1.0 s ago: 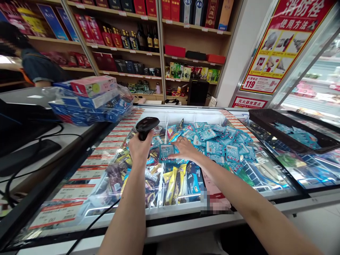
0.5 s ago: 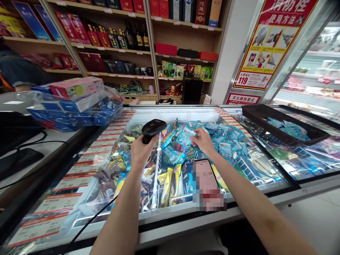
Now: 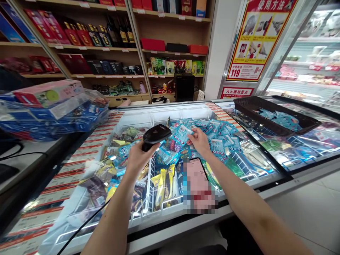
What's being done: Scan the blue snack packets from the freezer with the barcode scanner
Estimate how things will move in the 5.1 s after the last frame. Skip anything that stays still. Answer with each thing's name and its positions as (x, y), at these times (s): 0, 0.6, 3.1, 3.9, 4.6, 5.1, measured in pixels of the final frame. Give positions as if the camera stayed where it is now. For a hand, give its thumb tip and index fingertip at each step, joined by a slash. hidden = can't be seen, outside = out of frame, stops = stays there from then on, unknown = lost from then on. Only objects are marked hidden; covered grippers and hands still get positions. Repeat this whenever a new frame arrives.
black corded barcode scanner: (156, 135) (160, 137) (83, 144) (107, 142) (165, 128) (170, 132)
blue snack packet: (125, 150) (125, 150) (125, 150) (150, 138) (192, 129) (192, 129)
left hand: (159, 145)/(154, 148) (163, 147)/(158, 149) (94, 150)/(96, 154) (115, 151)/(113, 154) (168, 138)/(163, 141) (173, 142)/(167, 143)
right hand: (188, 134)/(190, 132) (189, 133)/(192, 131) (139, 149)/(146, 151) (160, 135)/(165, 134) (202, 128)/(201, 126) (202, 128)/(201, 128)

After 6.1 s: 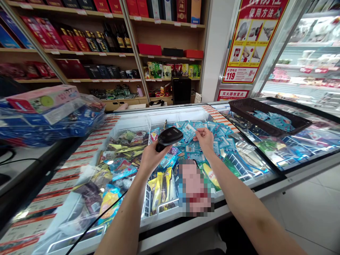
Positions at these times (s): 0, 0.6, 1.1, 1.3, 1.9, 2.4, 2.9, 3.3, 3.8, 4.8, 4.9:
black corded barcode scanner: (169, 137) (169, 137) (167, 136) (164, 137) (161, 144) (157, 147) stops
blue snack packet: (188, 132) (188, 131) (190, 132) (193, 131) (194, 133) (201, 126) hidden hidden hidden hidden hidden
left hand: (171, 147)/(166, 146) (171, 147)/(166, 147) (170, 146)/(164, 146) (167, 146)/(161, 146) (161, 151)/(156, 146) (157, 156)/(153, 146) (158, 152)/(143, 132) (169, 155)/(154, 138) (128, 144)/(147, 170) (194, 153)/(194, 136) (194, 150)/(193, 134)
right hand: (197, 131)/(197, 130) (198, 131)/(197, 130) (198, 130)/(199, 130) (203, 129)/(203, 129) (204, 131)/(205, 131) (205, 133)/(206, 126) (190, 143)/(192, 122) (184, 152)/(182, 137) (206, 128)/(201, 154) (197, 149)/(199, 133) (196, 148)/(199, 132)

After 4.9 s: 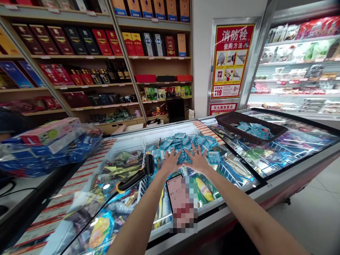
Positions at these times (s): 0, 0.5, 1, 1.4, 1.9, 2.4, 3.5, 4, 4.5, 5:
black corded barcode scanner: (147, 168) (147, 168) (145, 169) (156, 153) (210, 130) (216, 123) (179, 148) (167, 154) (169, 153) (160, 155)
blue snack packet: hidden hidden hidden hidden hidden hidden (157, 158) (148, 157) (151, 156) (146, 155)
left hand: (182, 166)/(181, 151) (174, 161)/(172, 149) (141, 181)/(136, 173) (159, 168)/(152, 161) (171, 172)/(169, 166) (162, 183)/(160, 177) (155, 159)/(150, 158) (145, 159)/(142, 159) (152, 161)/(146, 157) (148, 160)/(143, 155)
right hand: (184, 164)/(186, 149) (200, 148)/(204, 141) (199, 142)/(206, 138) (172, 155)/(170, 157) (206, 134)/(206, 134) (215, 126)/(215, 127) (182, 150)/(181, 152) (172, 158)/(171, 159) (172, 158)/(173, 159) (162, 161)/(165, 162)

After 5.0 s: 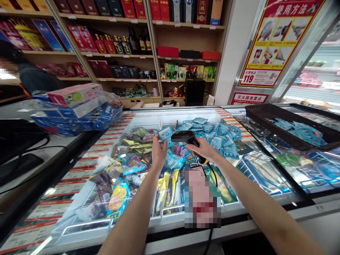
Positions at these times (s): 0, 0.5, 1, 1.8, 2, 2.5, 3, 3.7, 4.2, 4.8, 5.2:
black corded barcode scanner: (186, 139) (191, 137) (191, 138) (198, 135) (201, 132) (201, 134) (201, 134) (201, 134) (200, 134) (194, 136) (191, 139)
blue snack packet: (166, 135) (168, 136) (169, 136) (160, 135) (151, 137) (153, 137) (146, 142) stops
left hand: (168, 141)/(162, 134) (169, 142)/(163, 135) (169, 142)/(165, 136) (159, 140)/(152, 133) (149, 140)/(143, 134) (161, 141)/(156, 132) (173, 145)/(173, 141) (170, 144)/(170, 140) (165, 139)/(164, 136) (166, 140)/(162, 133) (166, 140)/(162, 132)
right hand: (187, 146)/(189, 148) (192, 144)/(192, 146) (192, 145)/(192, 147) (200, 141)/(198, 141) (203, 138)/(200, 138) (203, 138)/(201, 139) (202, 139)/(201, 139) (202, 139)/(202, 140) (203, 139)/(201, 140) (197, 145)/(195, 143) (194, 149)/(193, 147)

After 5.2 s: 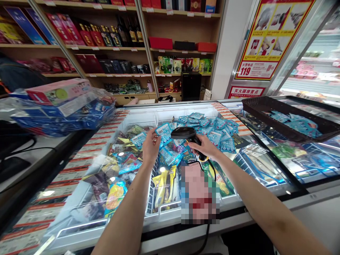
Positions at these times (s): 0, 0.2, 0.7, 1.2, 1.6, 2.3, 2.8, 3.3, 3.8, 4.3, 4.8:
black corded barcode scanner: (185, 135) (186, 134) (185, 134) (184, 135) (185, 134) (191, 129) (200, 127) (206, 128) stops
blue snack packet: (139, 140) (139, 140) (139, 140) (139, 140) (139, 140) (139, 140) (139, 140) (130, 142) stops
blue snack packet: (164, 133) (165, 133) (164, 133) (162, 132) (163, 132) (152, 134) (151, 137) (142, 137) stops
left hand: (161, 137)/(156, 129) (161, 137)/(157, 129) (161, 137)/(157, 128) (160, 137)/(154, 129) (160, 137)/(155, 129) (148, 136)/(143, 129) (158, 139)/(153, 132) (152, 142)/(151, 136) (177, 143)/(176, 134) (179, 145)/(175, 139) (167, 137)/(162, 132)
right hand: (189, 145)/(188, 143) (189, 144)/(189, 143) (189, 145)/(188, 144) (188, 144)/(190, 146) (188, 144)/(189, 146) (193, 137)/(192, 138) (200, 135)/(199, 135) (207, 134)/(204, 134) stops

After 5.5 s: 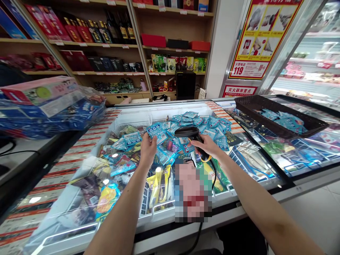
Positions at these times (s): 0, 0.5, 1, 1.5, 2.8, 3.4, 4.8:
blue snack packet: (155, 130) (154, 130) (155, 130) (154, 131) (136, 137) (135, 145) (135, 145)
blue snack packet: hidden hidden hidden hidden (162, 126) (162, 126) (158, 133)
left hand: (156, 136)/(155, 133) (157, 136)/(155, 133) (157, 136)/(155, 132) (155, 137)/(154, 134) (147, 141)/(146, 136) (162, 133)/(161, 126) (160, 139)/(155, 133)
right hand: (192, 142)/(191, 144) (191, 144)/(190, 144) (191, 145)/(190, 145) (192, 143)/(191, 143) (196, 137)/(194, 137) (196, 136)/(194, 137) (194, 139)/(192, 140)

